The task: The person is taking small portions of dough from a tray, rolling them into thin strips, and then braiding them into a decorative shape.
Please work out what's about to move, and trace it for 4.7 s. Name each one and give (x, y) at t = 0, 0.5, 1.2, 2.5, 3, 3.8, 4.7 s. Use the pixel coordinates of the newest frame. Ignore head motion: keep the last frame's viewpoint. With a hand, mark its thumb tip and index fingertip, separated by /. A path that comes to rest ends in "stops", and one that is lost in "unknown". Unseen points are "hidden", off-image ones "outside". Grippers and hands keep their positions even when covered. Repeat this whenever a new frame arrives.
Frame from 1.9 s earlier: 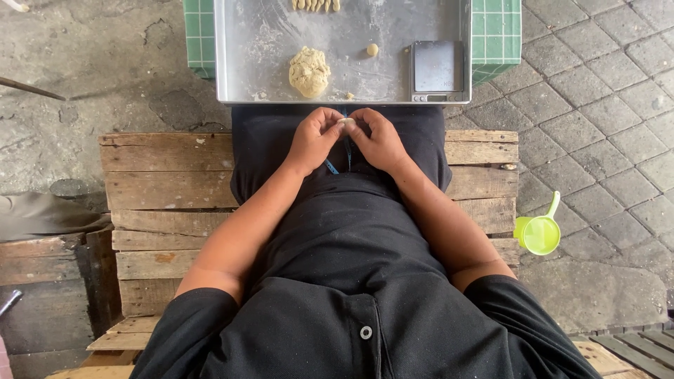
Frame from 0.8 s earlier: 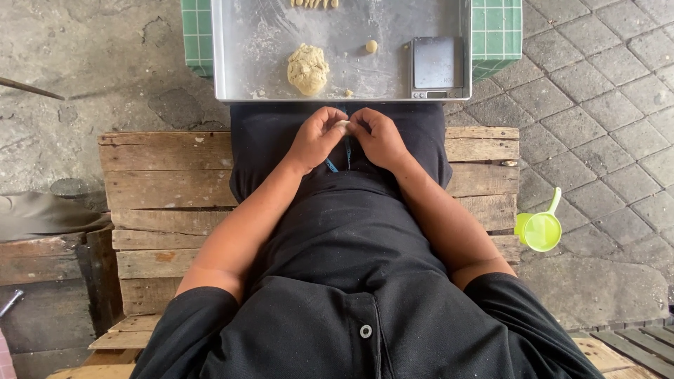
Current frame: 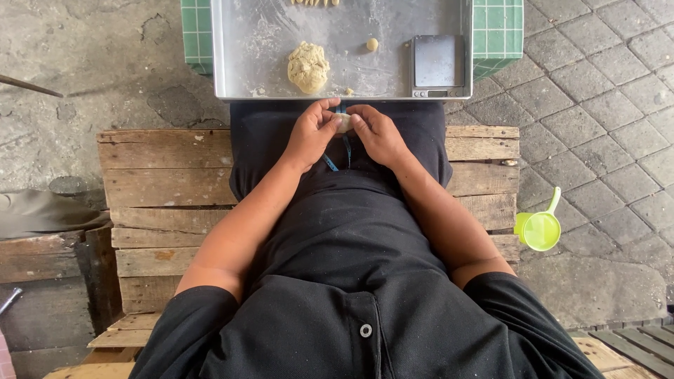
left hand: (342, 119)/(341, 102) (345, 130)/(346, 111) (348, 122)/(347, 118) (349, 125)/(348, 118) (346, 123)/(345, 114) (347, 124)/(346, 114) (344, 120)/(343, 124)
right hand: (354, 112)/(347, 112) (348, 127)/(348, 119) (350, 121)/(351, 111) (355, 128)/(354, 120) (355, 122)/(365, 101) (351, 125)/(360, 104) (351, 121)/(354, 110)

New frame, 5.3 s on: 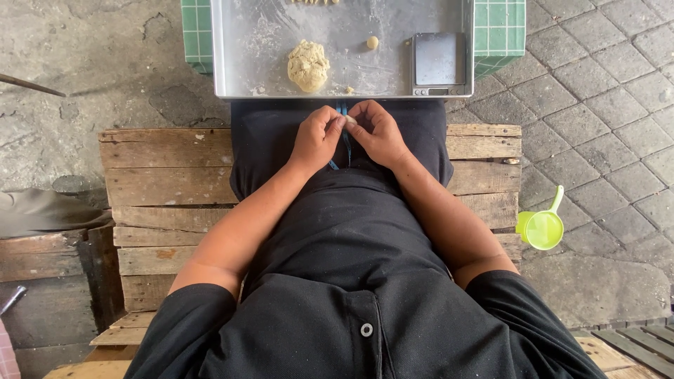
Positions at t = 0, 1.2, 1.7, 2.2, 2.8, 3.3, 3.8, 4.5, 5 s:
left hand: (345, 114)/(344, 125) (343, 119)/(337, 136) (341, 118)/(336, 136) (340, 118)/(339, 133) (340, 119)/(335, 137) (340, 119)/(336, 138) (344, 119)/(333, 137) (340, 116)/(338, 132) (340, 117)/(339, 124)
right hand: (349, 122)/(351, 115) (349, 122)/(347, 117) (347, 122)/(344, 119) (348, 123)/(347, 113) (347, 124)/(348, 116) (347, 124)/(346, 119) (346, 123)/(344, 118) (348, 125)/(348, 116) (347, 124)/(353, 101)

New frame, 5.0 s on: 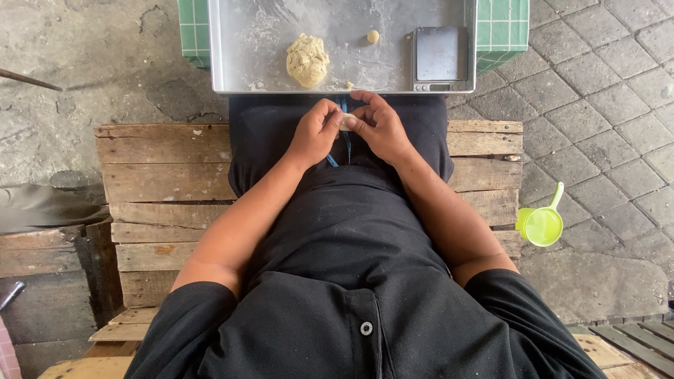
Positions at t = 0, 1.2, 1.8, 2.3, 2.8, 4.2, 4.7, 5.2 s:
right hand: (347, 120)/(353, 97) (351, 112)/(352, 114) (348, 112)/(350, 116) (355, 103)/(348, 109) (351, 107)/(347, 105) (353, 109)/(351, 111) stops

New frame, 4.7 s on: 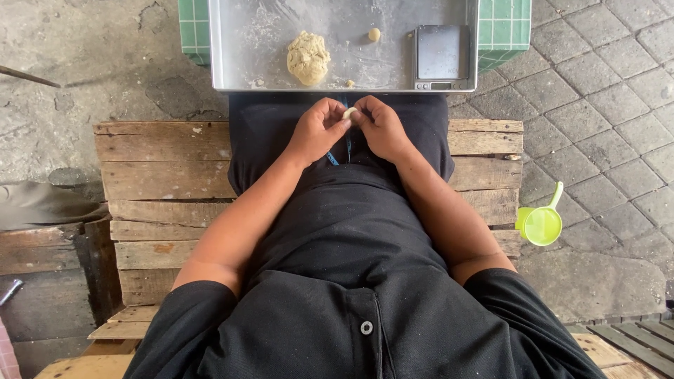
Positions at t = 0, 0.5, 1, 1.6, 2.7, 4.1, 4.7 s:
left hand: (349, 121)/(346, 115) (350, 119)/(345, 114) (350, 119)/(344, 113) (346, 112)/(345, 110) (347, 114)/(345, 110) (346, 109)/(344, 111) (343, 105)/(347, 113)
right hand: (355, 111)/(354, 114) (356, 109)/(355, 111) (354, 108)/(354, 113) (354, 104)/(351, 97) (353, 109)/(350, 111) (353, 107)/(345, 109) (346, 117)/(349, 117)

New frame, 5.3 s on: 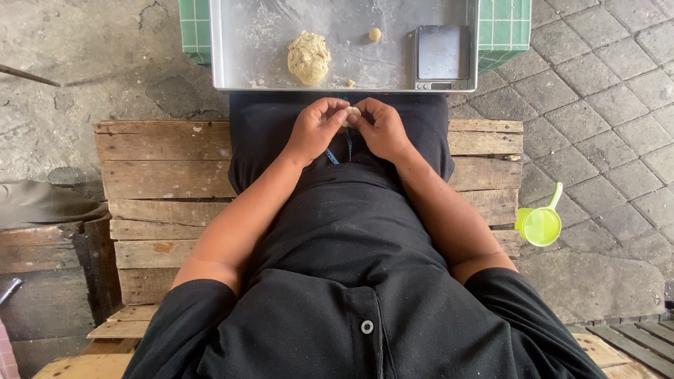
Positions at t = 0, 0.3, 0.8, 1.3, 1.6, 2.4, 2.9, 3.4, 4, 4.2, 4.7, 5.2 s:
left hand: (351, 109)/(352, 107) (344, 108)/(348, 111) (344, 108)/(345, 115) (345, 115)/(347, 100) (341, 113)/(346, 107) (344, 113)/(344, 107) (346, 116)/(346, 108) (348, 119)/(347, 112) (349, 124)/(351, 116) (342, 114)/(340, 105) stops

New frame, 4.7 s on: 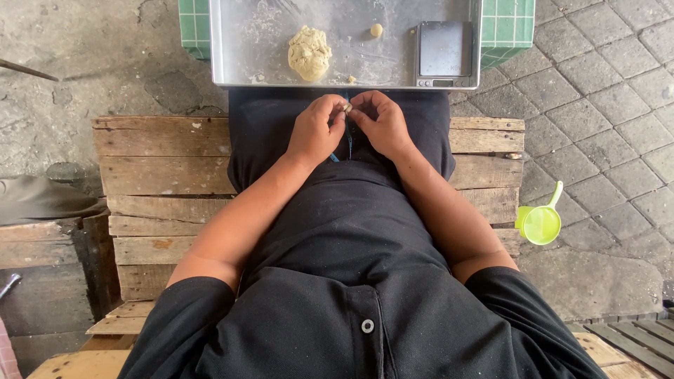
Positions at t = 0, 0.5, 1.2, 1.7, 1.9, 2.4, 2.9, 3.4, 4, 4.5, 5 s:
right hand: (353, 112)/(353, 103) (351, 109)/(353, 102) (351, 112)/(354, 107) (353, 108)/(355, 114) (362, 99)/(353, 107) (356, 109)/(353, 112) (353, 111)/(353, 114) (353, 108)/(353, 108) (357, 104)/(347, 106) (358, 103)/(351, 102) (354, 108)/(352, 113)

